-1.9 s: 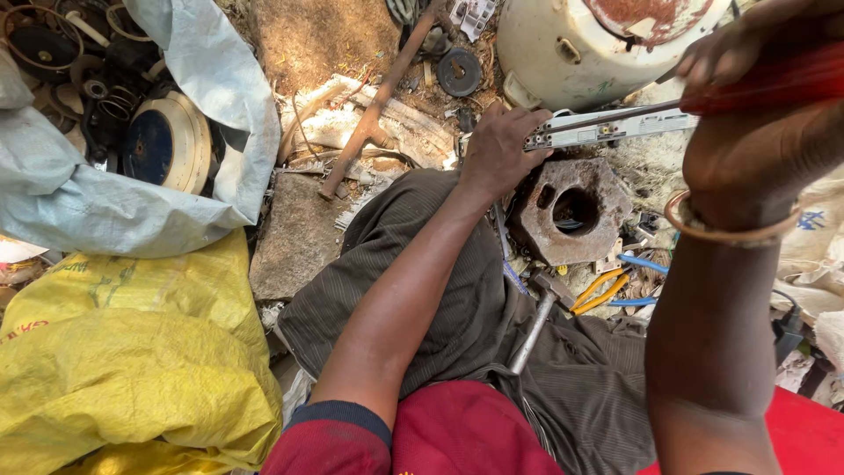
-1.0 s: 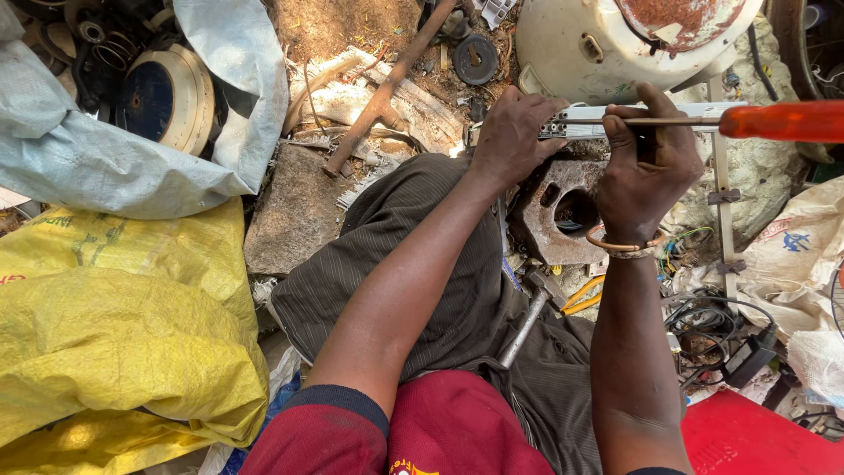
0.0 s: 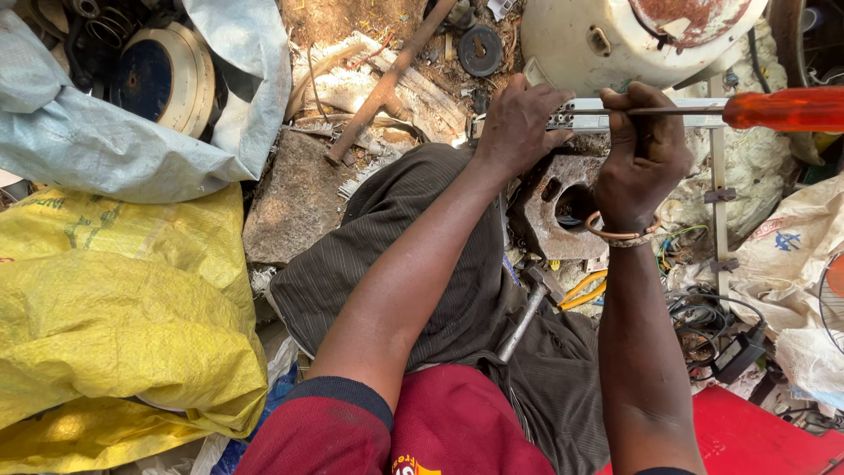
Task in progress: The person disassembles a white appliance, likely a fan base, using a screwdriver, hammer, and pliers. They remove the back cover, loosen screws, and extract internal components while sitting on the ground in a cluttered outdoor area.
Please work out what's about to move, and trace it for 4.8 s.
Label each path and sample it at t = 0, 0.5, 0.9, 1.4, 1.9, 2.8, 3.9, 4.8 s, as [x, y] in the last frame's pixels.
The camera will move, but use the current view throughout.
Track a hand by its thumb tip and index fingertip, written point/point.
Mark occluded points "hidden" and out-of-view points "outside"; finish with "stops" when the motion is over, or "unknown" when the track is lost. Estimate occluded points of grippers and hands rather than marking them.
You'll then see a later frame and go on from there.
red-handled screwdriver: [725, 111] [750, 101] [752, 93] [751, 82] [734, 63] [529, 84] [539, 55] [700, 165]
flat grey DVD player chassis: [600, 116] [627, 113] [631, 113] [613, 115] [641, 115] [649, 118] [652, 123] [637, 126]
left hand: [570, 139]/[568, 96] [571, 136]/[568, 94] [569, 137]/[569, 93] [566, 137]/[566, 94] [566, 138]/[565, 95] [563, 132]/[569, 100] [544, 136]/[543, 109] [561, 146]/[562, 102]
right hand: [616, 111]/[630, 99] [616, 107]/[636, 90] [609, 108]/[631, 91] [611, 104]/[641, 77] [626, 121]/[630, 120] [567, 129]/[571, 109] [544, 114]/[554, 108] [668, 222]/[679, 215]

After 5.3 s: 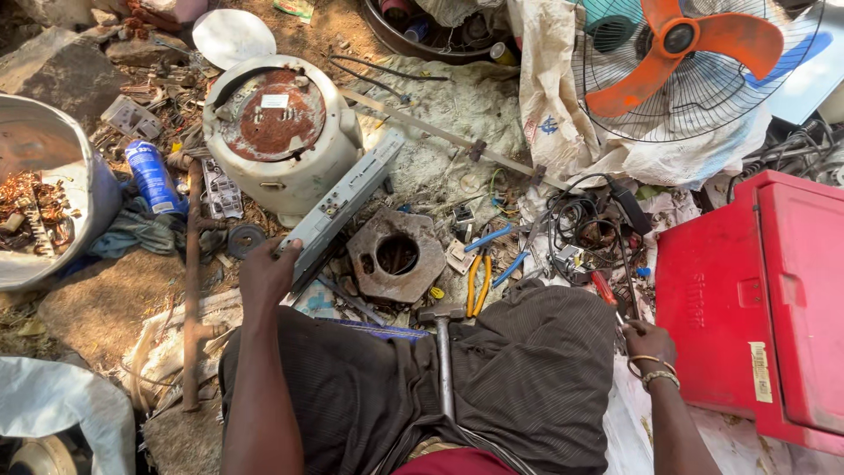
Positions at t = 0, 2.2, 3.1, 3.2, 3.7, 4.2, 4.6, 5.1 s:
flat grey DVD player chassis: [340, 205] [318, 227] [328, 218] [326, 215] [343, 192] [343, 191] [342, 190] [336, 195]
metal-handled hammer: [444, 356] [444, 356] [444, 356] [444, 356] [452, 355] [466, 348] [395, 296] [286, 260]
left hand: [298, 243]/[281, 240] [276, 267]/[260, 267] [305, 261]/[275, 231] [305, 260]/[273, 230] [306, 257]/[258, 227] [305, 256]/[265, 236] [305, 258]/[250, 225] [296, 259]/[229, 230]

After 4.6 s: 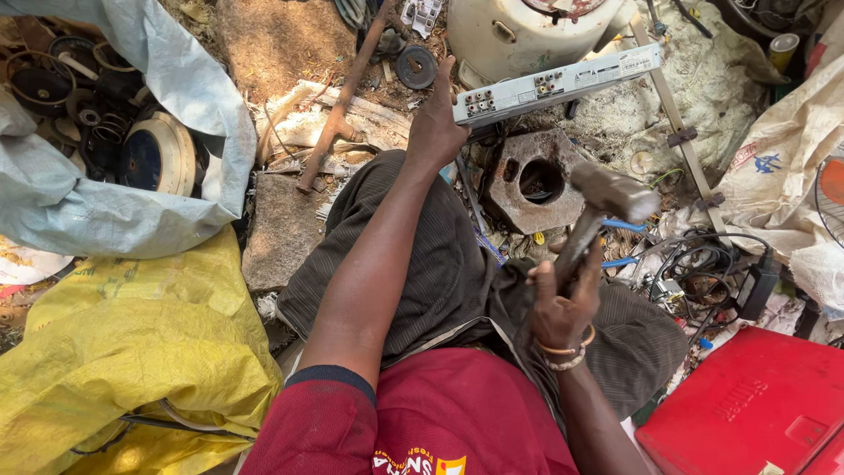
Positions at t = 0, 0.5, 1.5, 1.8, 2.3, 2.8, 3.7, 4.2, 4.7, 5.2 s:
flat grey DVD player chassis: [557, 86] [558, 88] [560, 100] [561, 126] [558, 152] [568, 195] hidden hidden hidden hidden
metal-handled hammer: [583, 235] [510, 129] [547, 194] [536, 302] [517, 307] stops
left hand: [465, 125]/[449, 56] [462, 120]/[440, 50] [471, 135]/[465, 79] [483, 169]/[474, 146] [536, 221]/[536, 215] [546, 309]/[548, 289] [470, 182]/[463, 173] [438, 64]/[430, 57] [464, 111]/[460, 106] [442, 88]/[437, 77]
right hand: [549, 261]/[594, 230] [502, 172]/[537, 123] [527, 223]/[558, 193] [527, 297]/[534, 279] [568, 243]/[563, 245] [557, 252]/[559, 233] outside [592, 302]/[582, 286] [571, 297]/[560, 285] [544, 309]/[534, 298]

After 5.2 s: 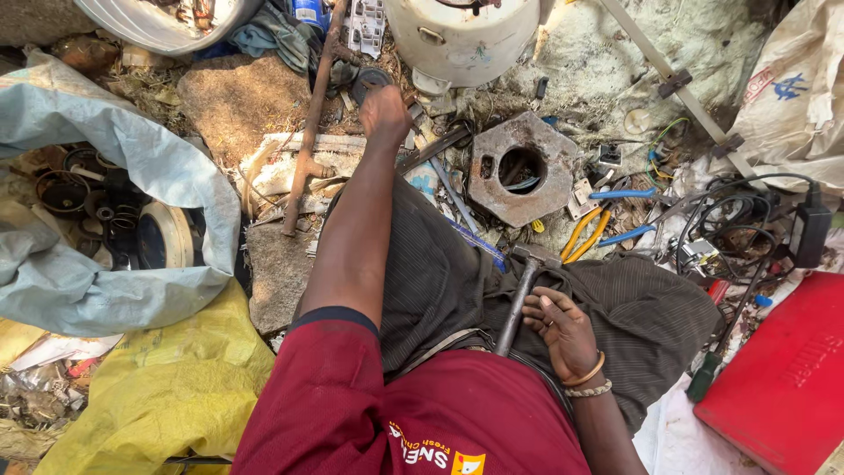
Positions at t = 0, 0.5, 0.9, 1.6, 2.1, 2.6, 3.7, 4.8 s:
metal-handled hammer: [520, 298] [520, 298] [520, 298] [520, 298] [515, 305] [522, 307] [549, 273] [520, 309]
small brown circuit board with white ribbon cable: [409, 106] [528, 235] [515, 137] hidden hidden hidden hidden hidden
small beige square socket plate: [582, 199] [582, 199] [582, 199] [582, 199] [582, 199] [582, 199] [582, 199] [613, 163]
left hand: [403, 102]/[397, 93] [488, 231]/[481, 208] [404, 204]/[399, 195] [407, 202]/[402, 196] [519, 265]/[506, 246] [519, 293]/[492, 281] [552, 287]/[553, 262] [435, 276]/[434, 264]
right hand: [548, 301]/[538, 291] [516, 253]/[517, 230] [525, 175]/[514, 157] [570, 284]/[577, 256] [726, 282]/[737, 266] [763, 415]/[732, 381] [668, 329]/[684, 313] [557, 206]/[571, 169]

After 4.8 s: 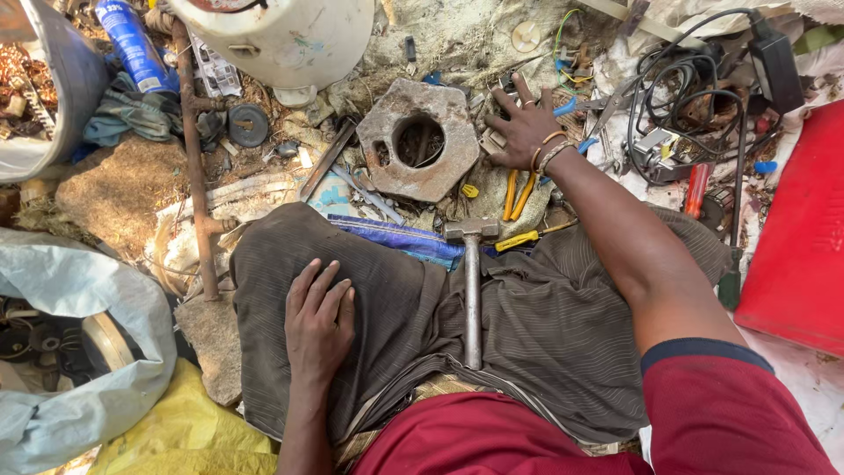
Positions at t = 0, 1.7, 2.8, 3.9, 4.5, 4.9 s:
white round appliance with rusty base: [274, 37] outside outside [368, 62] [427, 110] [425, 112]
small beige square socket plate: [518, 92] [584, 87] stops
left hand: [352, 288]/[347, 276] outside [252, 96]/[226, 83] [220, 120]/[269, 95] [387, 127]/[337, 116] [363, 117]/[329, 97]
right hand: [487, 161]/[487, 117] [529, 205]/[539, 200] [530, 207]/[540, 202] [447, 26]/outside [460, 162]/[494, 111] [452, 168]/[480, 104]

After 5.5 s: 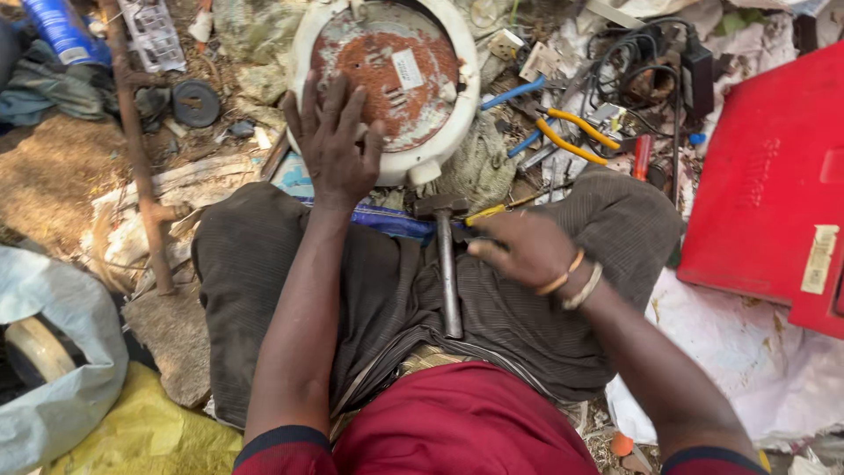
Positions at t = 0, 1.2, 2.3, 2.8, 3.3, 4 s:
red-handled screwdriver: [641, 168] [748, 89] [322, 123] [385, 126] [283, 145] [275, 163]
white round appliance with rusty base: [382, 90] [371, 93] [362, 92] [360, 89] [360, 97] [362, 97]
left hand: [378, 121]/[360, 88] [350, 106]/[359, 94] [388, 142]/[393, 128] [390, 153]/[397, 145] [386, 152]/[387, 148] [395, 148]/[396, 134]
right hand: [476, 251]/[479, 225] outside/[787, 36] [485, 50]/[435, 73] [535, 63]/[499, 102] [409, 34]/[401, 100] [413, 31]/[409, 90]

